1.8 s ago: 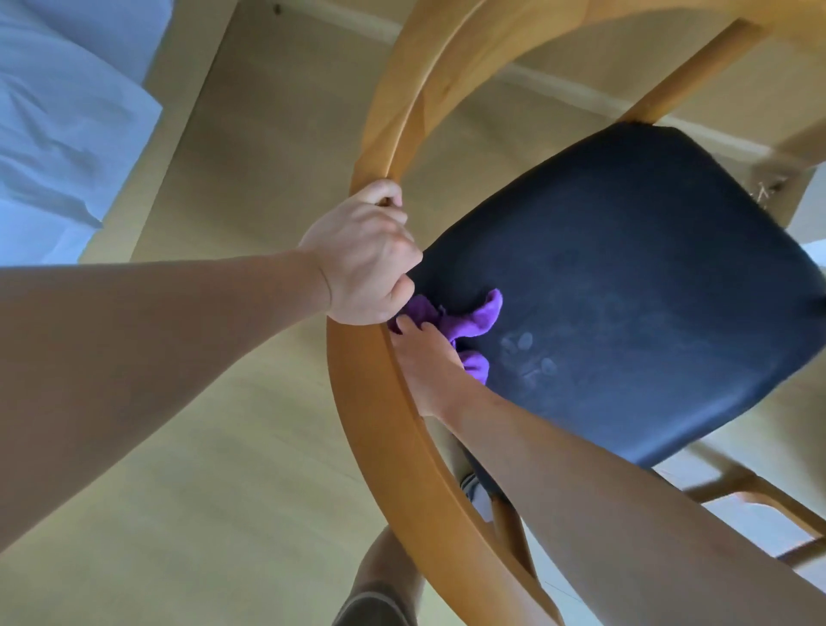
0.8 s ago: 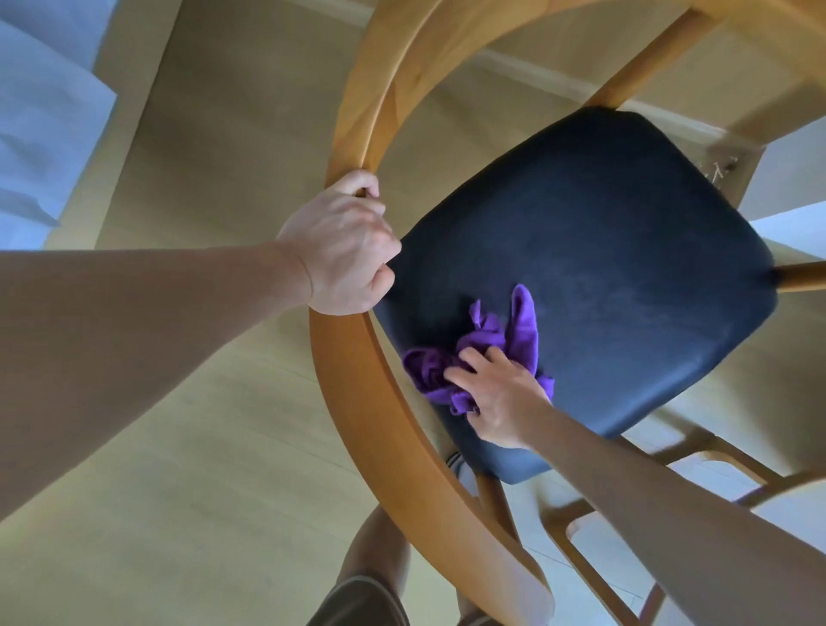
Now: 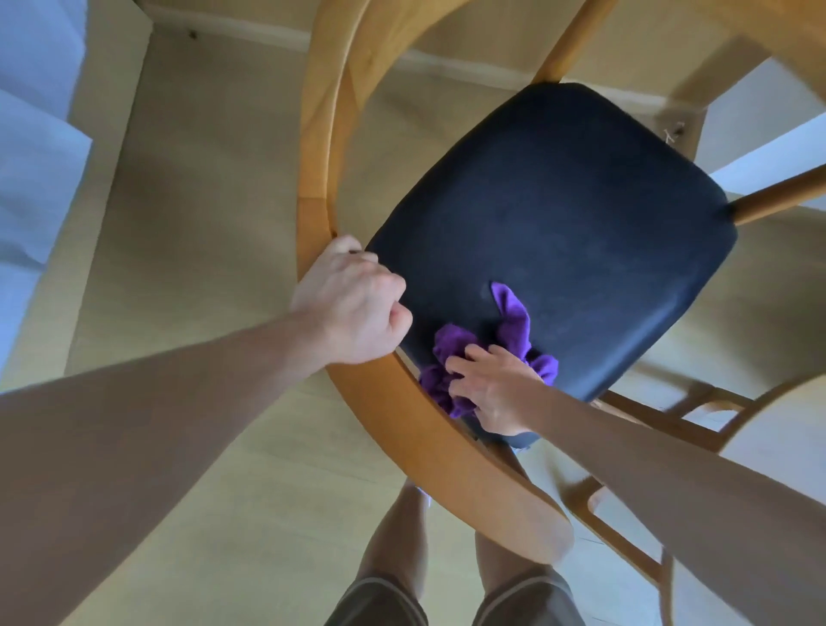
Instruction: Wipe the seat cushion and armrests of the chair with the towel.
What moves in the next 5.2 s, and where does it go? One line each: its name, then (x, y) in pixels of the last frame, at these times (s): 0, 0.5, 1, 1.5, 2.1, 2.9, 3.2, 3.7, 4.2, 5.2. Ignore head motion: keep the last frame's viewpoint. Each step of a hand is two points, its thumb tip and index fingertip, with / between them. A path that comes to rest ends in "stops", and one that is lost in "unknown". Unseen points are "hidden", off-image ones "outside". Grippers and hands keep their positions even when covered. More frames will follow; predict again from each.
purple towel: (488, 355) (523, 271) (535, 385) (528, 355) (559, 342) (462, 255) (461, 332) (416, 243) (437, 288) (512, 383)
left hand: (395, 294)/(374, 314) (435, 369)/(414, 384) (435, 366)/(417, 381) (436, 366)/(418, 383) (433, 367)/(415, 384) (427, 361)/(413, 378) (428, 358)/(413, 373) (421, 362)/(408, 373) (420, 365)/(412, 371) (422, 353)/(408, 372)
right hand: (467, 402)/(454, 395) (514, 289)/(510, 253) (522, 397)/(515, 401) (500, 384)/(491, 351) (539, 368)/(545, 331) (450, 278)/(447, 235) (443, 356)/(419, 346) (382, 258)/(372, 237) (409, 323)/(410, 323) (500, 436)/(463, 413)

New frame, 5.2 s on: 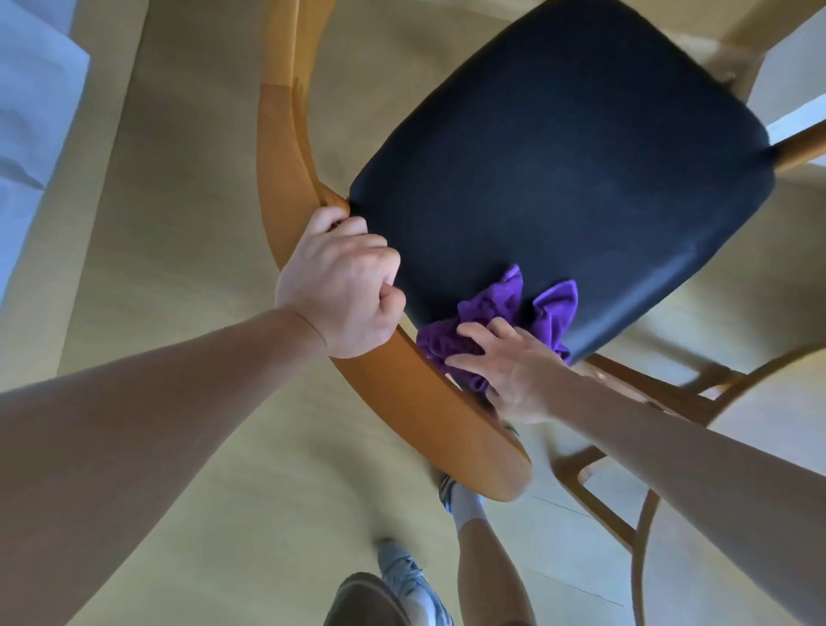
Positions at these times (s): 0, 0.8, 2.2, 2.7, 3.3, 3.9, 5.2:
purple towel: (497, 329) (522, 330) (502, 279) (481, 309) (550, 423) (483, 443) (464, 452)
left hand: (387, 270)/(371, 289) (397, 275)/(379, 292) (406, 290)/(385, 306) (393, 287)/(369, 311) (398, 279)/(375, 308) (395, 287)/(374, 310) (386, 293)/(357, 282)
right hand: (478, 383)/(442, 356) (491, 371)/(471, 344) (462, 302)/(442, 268) (438, 347)/(427, 306) (551, 460)/(551, 404) (407, 450)/(475, 417) (470, 426)/(517, 427)

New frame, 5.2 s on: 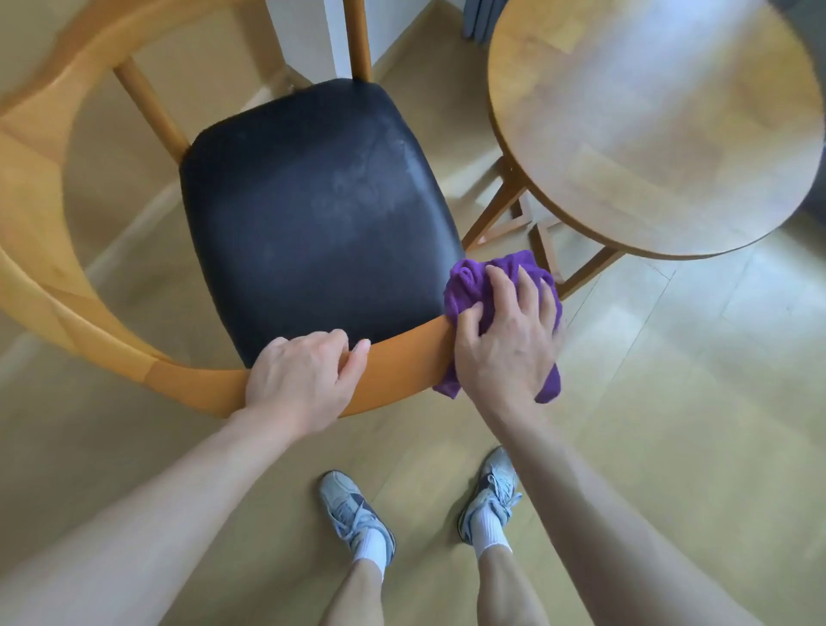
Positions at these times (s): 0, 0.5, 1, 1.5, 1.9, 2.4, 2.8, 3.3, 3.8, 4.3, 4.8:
purple towel: (497, 316) (491, 322) (476, 322) (452, 323) (452, 330) (495, 301) (542, 218) (454, 323) (457, 320) (430, 333) (424, 342)
left hand: (359, 334)/(341, 364) (339, 340)/(323, 374) (337, 342)/(323, 374) (334, 340)/(322, 372) (335, 344)/(325, 374) (332, 344)/(324, 375) (333, 341)/(325, 374) (332, 342)/(322, 373) (332, 341)/(323, 374) (332, 339)/(321, 369) (221, 348)/(202, 383)
right hand: (477, 304)/(488, 274) (484, 290)/(498, 272) (487, 283)/(489, 269) (444, 310)/(453, 295) (459, 288)/(477, 273) (516, 215)/(520, 212) (507, 282)/(509, 239) (425, 306)/(445, 290) (479, 264)/(487, 279) (438, 314)/(445, 298) (425, 311)/(436, 309)

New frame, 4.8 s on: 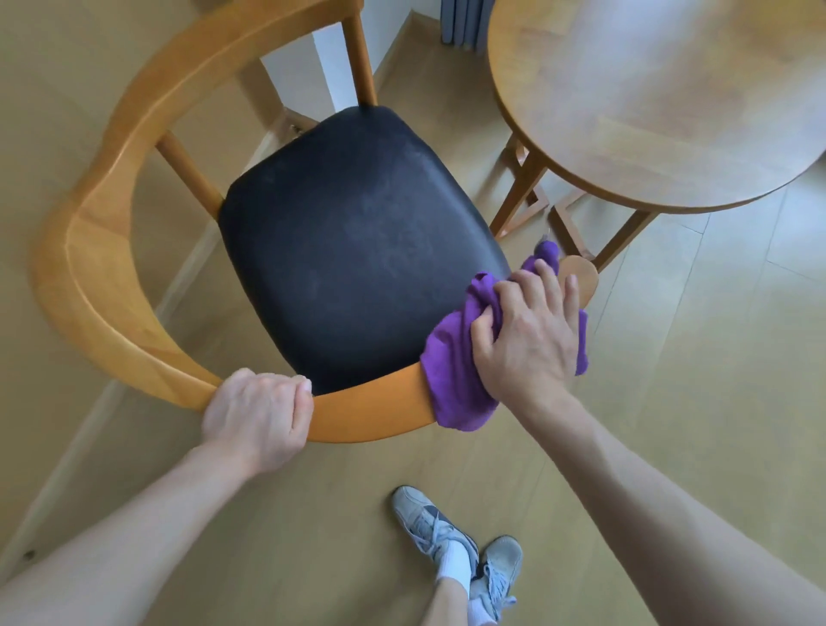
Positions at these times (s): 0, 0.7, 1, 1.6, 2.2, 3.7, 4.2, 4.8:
purple towel: (493, 338) (460, 359) (427, 387) (430, 378) (419, 367) (385, 394) (387, 392) (270, 405)
left hand: (305, 378)/(292, 415) (311, 388)/(290, 413) (311, 387)/(295, 404) (311, 390)/(300, 400) (275, 394)/(263, 402) (258, 382)/(228, 395) (162, 336)/(136, 348) (164, 336)/(134, 348)
right hand: (489, 308)/(497, 304) (448, 337)/(453, 324) (429, 352)/(436, 338) (442, 337)/(453, 328) (440, 337)/(459, 319) (398, 348)/(412, 352) (403, 350)/(418, 352) (265, 396)/(292, 384)

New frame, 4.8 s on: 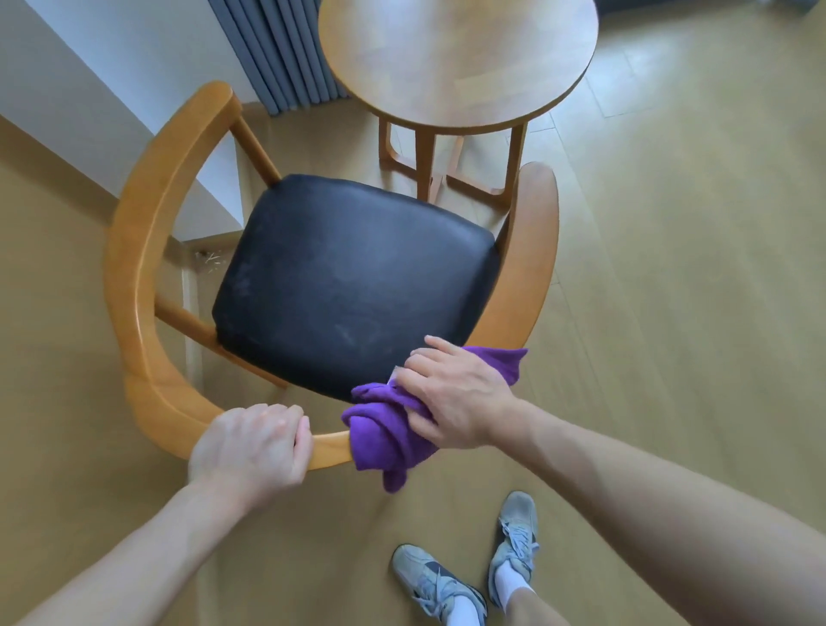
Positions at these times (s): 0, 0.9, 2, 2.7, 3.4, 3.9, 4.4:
purple towel: (416, 413) (426, 401) (367, 437) (355, 433) (370, 419) (266, 428) (198, 405)
left hand: (304, 420)/(285, 449) (307, 420)/(286, 445) (309, 421)/(291, 437) (303, 419)/(282, 444) (421, 417)/(395, 400) (264, 430)/(213, 395) (225, 405)/(189, 392)
right hand: (411, 404)/(415, 390) (411, 396)/(422, 386) (353, 413)/(368, 412) (373, 390)/(359, 396) (435, 363)/(463, 378) (428, 364)/(458, 382) (221, 386)/(206, 382)

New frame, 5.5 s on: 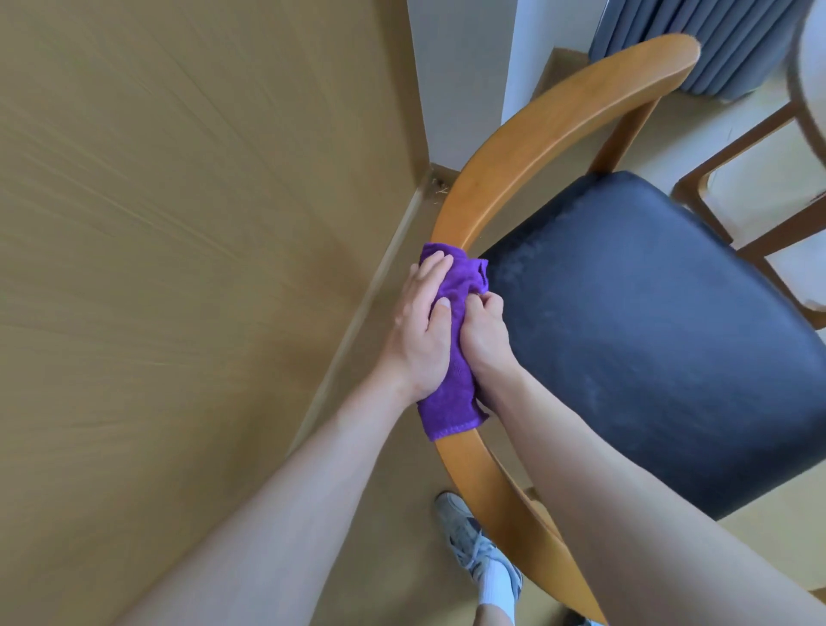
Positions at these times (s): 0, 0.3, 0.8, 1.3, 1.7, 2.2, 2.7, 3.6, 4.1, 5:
purple towel: (452, 338) (450, 334) (465, 401) (526, 501) (539, 525) (507, 526) (486, 481) (390, 454) (477, 505) (380, 547)
left hand: (434, 300)/(444, 259) (439, 297)/(448, 251) (457, 374)/(413, 327) (525, 562)/(454, 445) (522, 475)/(438, 437) (489, 467)/(433, 424) (468, 427)/(416, 372) (335, 491)/(312, 484) outside (344, 532)/(324, 532)
right hand: (470, 293)/(464, 296) (463, 297)/(449, 308) (479, 372)/(475, 368) (580, 514)/(572, 483) (557, 537)/(629, 542) (513, 549)/outside (474, 393)/(492, 394) (357, 379)/(407, 397) (475, 444)/(534, 435) (399, 487)/(420, 483)

